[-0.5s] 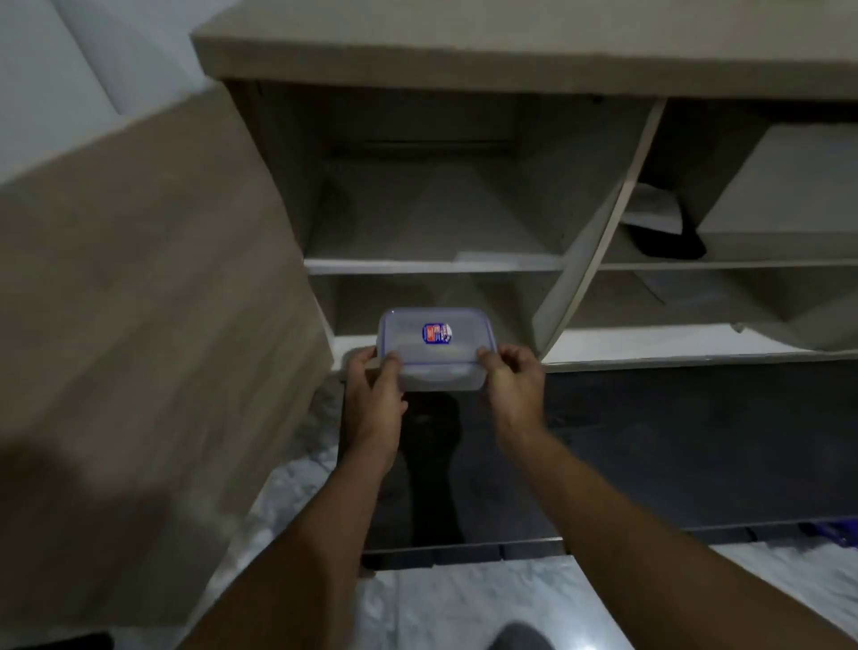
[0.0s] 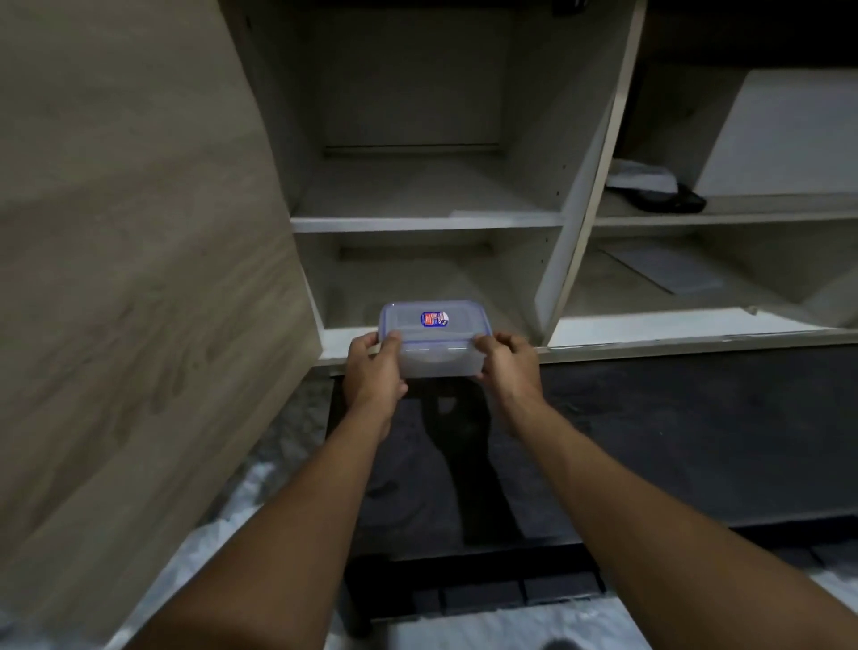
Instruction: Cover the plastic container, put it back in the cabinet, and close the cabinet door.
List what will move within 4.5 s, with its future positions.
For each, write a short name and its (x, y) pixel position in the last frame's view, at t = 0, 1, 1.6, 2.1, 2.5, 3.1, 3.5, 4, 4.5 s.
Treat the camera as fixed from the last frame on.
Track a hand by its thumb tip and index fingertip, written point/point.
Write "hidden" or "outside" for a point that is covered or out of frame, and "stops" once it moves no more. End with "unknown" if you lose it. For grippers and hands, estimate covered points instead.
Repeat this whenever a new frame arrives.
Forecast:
clear plastic container with blue-trimmed lid: (434, 338) (419, 313) (416, 299) (416, 299) (416, 299) (416, 299) hidden hidden hidden
wooden cabinet door: (141, 295) (141, 295) (141, 295) (141, 295) (143, 281) (236, 271) (400, 234) (425, 195) (423, 181)
left hand: (393, 330)/(386, 334) (380, 335)/(369, 330) (374, 340)/(361, 334) (194, 34)/(201, 56) unknown
right hand: (466, 335)/(473, 338) (451, 329)/(462, 325) (470, 345)/(484, 335) (352, 108)/(350, 131) outside outside outside outside outside

